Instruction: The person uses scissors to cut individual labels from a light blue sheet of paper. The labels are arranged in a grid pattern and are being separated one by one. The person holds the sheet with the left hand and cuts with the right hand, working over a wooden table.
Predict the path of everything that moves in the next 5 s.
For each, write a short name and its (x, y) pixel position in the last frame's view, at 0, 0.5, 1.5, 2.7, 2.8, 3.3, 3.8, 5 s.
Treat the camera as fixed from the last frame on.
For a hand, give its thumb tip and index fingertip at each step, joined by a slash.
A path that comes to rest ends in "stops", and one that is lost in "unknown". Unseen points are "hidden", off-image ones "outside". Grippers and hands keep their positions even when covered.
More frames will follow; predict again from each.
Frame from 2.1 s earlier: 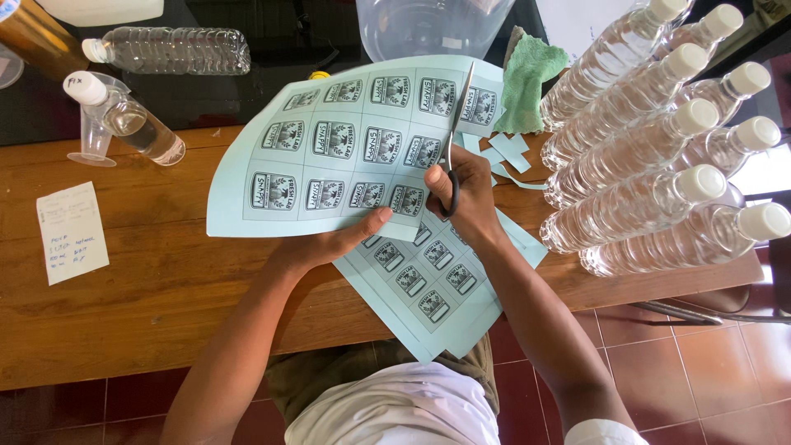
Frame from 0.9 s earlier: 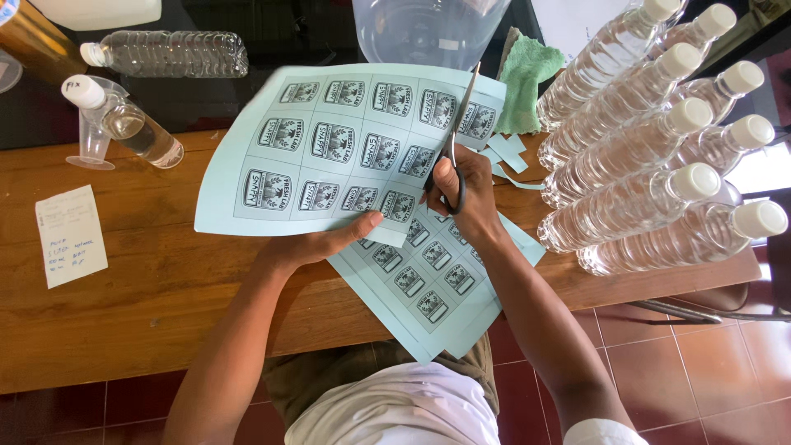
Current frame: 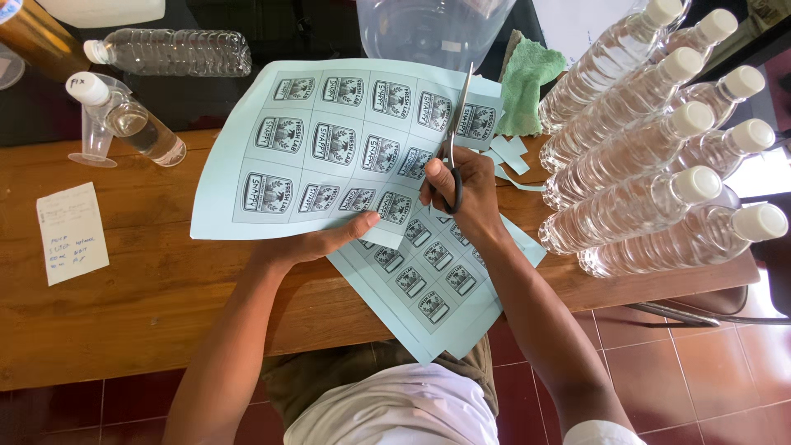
black-handled scissors: (447, 148) (446, 149) (500, 137) (490, 137) (486, 138) (466, 144) (399, 145) (439, 159)
light blue label sheet: (340, 146) (337, 143) (321, 136) (343, 209) (344, 206) (292, 180) (229, 152) (347, 199)
cut-out blue label: hidden hidden hidden (454, 175) (453, 173) (445, 163) (371, 164) hidden
left hand: (366, 209)/(382, 176) (348, 199)/(378, 182) (339, 187)/(329, 144) (271, 166)/(263, 182) (275, 161)/(238, 196) (229, 142)/(227, 142) (136, 125)/(120, 87) (295, 147)/(284, 171)
right hand: (425, 157)/(426, 181) (417, 159)/(423, 182) (477, 135)/(474, 119) (429, 163)/(459, 138) (429, 163)/(457, 140) (418, 166)/(439, 141) (377, 171)/(390, 138) (413, 191)/(423, 186)

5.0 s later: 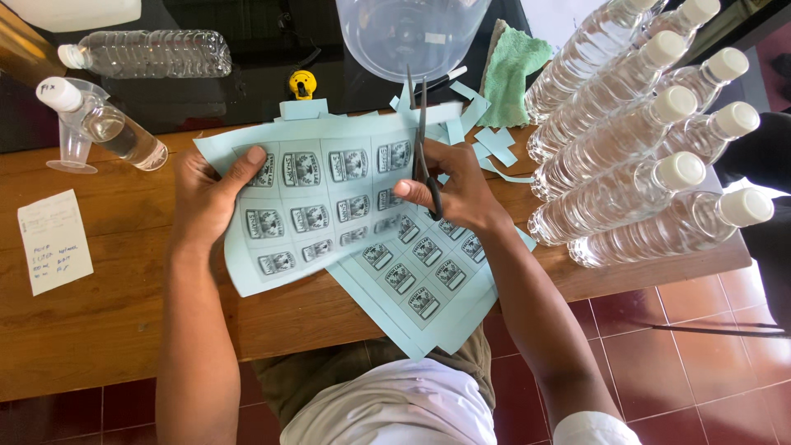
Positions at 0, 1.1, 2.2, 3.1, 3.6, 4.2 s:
black-handled scissors: (420, 155) (435, 134) (452, 138) (456, 129) (435, 141) (431, 159)
light blue label sheet: (328, 198) (315, 153) (304, 121) (317, 115) (318, 125) (311, 129)
left hand: (272, 147)/(262, 172) (241, 126)/(245, 141) (210, 117)/(207, 105) (239, 132)/(249, 126) (239, 125)/(248, 105) (234, 128)/(236, 117)
right hand: (394, 188)/(406, 182) (385, 167)/(402, 135) (396, 148)/(423, 112) (410, 147)/(432, 116) (406, 154)/(419, 125) (403, 163)/(417, 135)

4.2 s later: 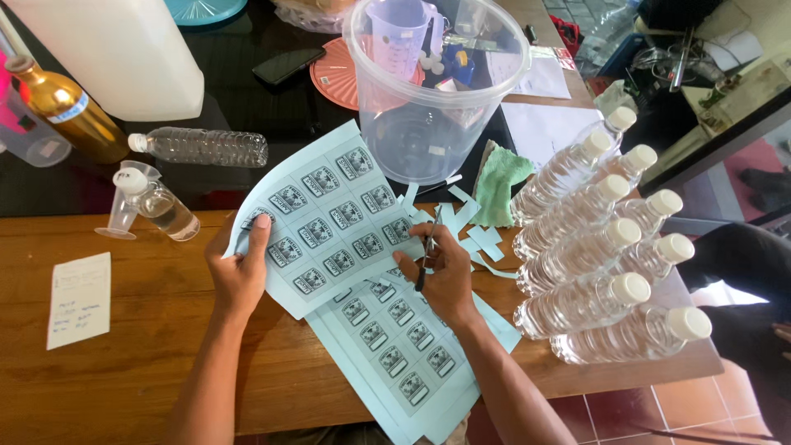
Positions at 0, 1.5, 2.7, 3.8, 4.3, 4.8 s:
black-handled scissors: (426, 253) (456, 277) (394, 357) (395, 365) (392, 351) (395, 346)
light blue label sheet: (328, 222) (324, 244) (322, 256) (322, 259) (326, 261) (328, 272)
left hand: (265, 218)/(267, 209) (278, 221)/(271, 230) (280, 224)/(266, 251) (281, 227)/(266, 249) (285, 229)/(263, 260) (294, 235)/(269, 268)
right hand: (402, 255)/(416, 233) (429, 304)/(422, 289) (365, 385)/(379, 379) (366, 399)/(387, 393) (372, 401)/(379, 382) (368, 390)/(388, 384)

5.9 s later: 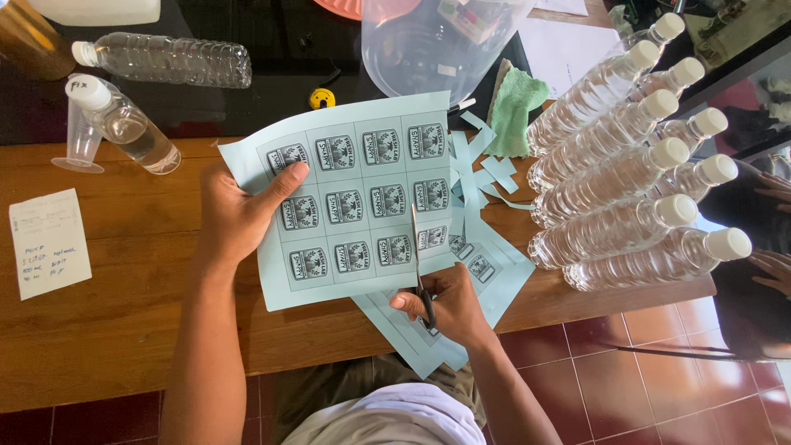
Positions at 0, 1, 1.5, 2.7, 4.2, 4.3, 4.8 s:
black-handled scissors: (419, 278) (525, 259) (449, 129) (403, 228) (380, 217) stops
light blue label sheet: (351, 203) (330, 191) (324, 171) (282, 100) (301, 123) (301, 124) (284, 120)
left hand: (315, 158)/(284, 200) (283, 152)/(263, 158) (268, 135)/(244, 117) (239, 154)/(249, 135) (273, 160)/(290, 154) (273, 160)/(290, 152) (266, 143)/(287, 128)
right hand: (388, 299)/(404, 306) (481, 291)/(482, 254) (384, 174)/(410, 133) (398, 272)/(401, 252) (370, 257)/(383, 246) stops

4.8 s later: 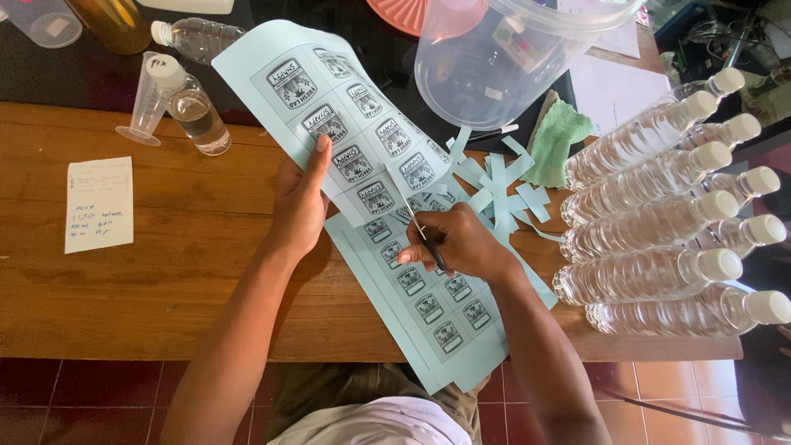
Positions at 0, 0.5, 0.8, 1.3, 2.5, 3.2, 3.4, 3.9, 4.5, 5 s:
black-handled scissors: (417, 225) (422, 225) (461, 184) (451, 196) (522, 166) (514, 160) (503, 166) (531, 168) (498, 177) (456, 162)
light blue label sheet: (340, 121) (313, 113) (351, 129) (360, 129) (374, 178) (395, 164) (408, 171) (395, 196) (373, 205) (335, 219)
cut-out blue label: hidden hidden hidden hidden (458, 201) (461, 187) (463, 187) (467, 188) (446, 188) (431, 179)
left hand: (321, 140)/(341, 129) (313, 139)/(338, 120) (355, 158)/(367, 127) (313, 137)/(349, 120) (288, 157)/(297, 129) (332, 172)/(340, 144) (341, 189)/(349, 171) (346, 217)/(354, 187) (349, 158)/(324, 192) (306, 142)/(281, 177)
right hand: (399, 261)/(416, 253) (405, 274)/(407, 239) (406, 206)/(429, 186) (413, 225)/(428, 205) (469, 199)/(479, 171) (466, 174)/(474, 154) (466, 169)/(470, 151) (466, 173)/(500, 158) (442, 187)/(471, 163) (433, 177)/(447, 153)

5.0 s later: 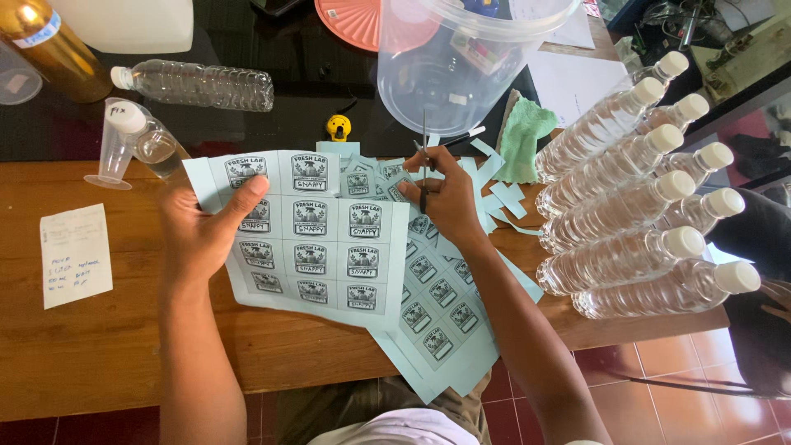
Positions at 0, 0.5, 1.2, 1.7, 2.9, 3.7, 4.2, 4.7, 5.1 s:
black-handled scissors: (424, 171) (421, 175) (480, 177) (455, 181) (411, 231) (409, 231) (409, 225) (411, 214) (411, 214)
light blue label sheet: (307, 241) (329, 247) (365, 204) (337, 163) (328, 177) (327, 178) (328, 175) (333, 166) (330, 164)
left hand: (267, 170)/(247, 206) (294, 184)/(261, 228) (314, 231)/(330, 170) (268, 192)/(277, 179) (274, 197)/(278, 192) (279, 185)/(283, 184) (277, 191)/(282, 187) (297, 167)/(282, 184) (289, 163)/(273, 183)
right hand: (403, 187)/(414, 163) (391, 194)/(405, 160) (430, 170)/(455, 164) (412, 197)/(425, 187) (398, 266)/(409, 249) (395, 272)/(408, 255) (393, 262)/(410, 247) (396, 246)/(395, 232) (392, 240)/(392, 231)

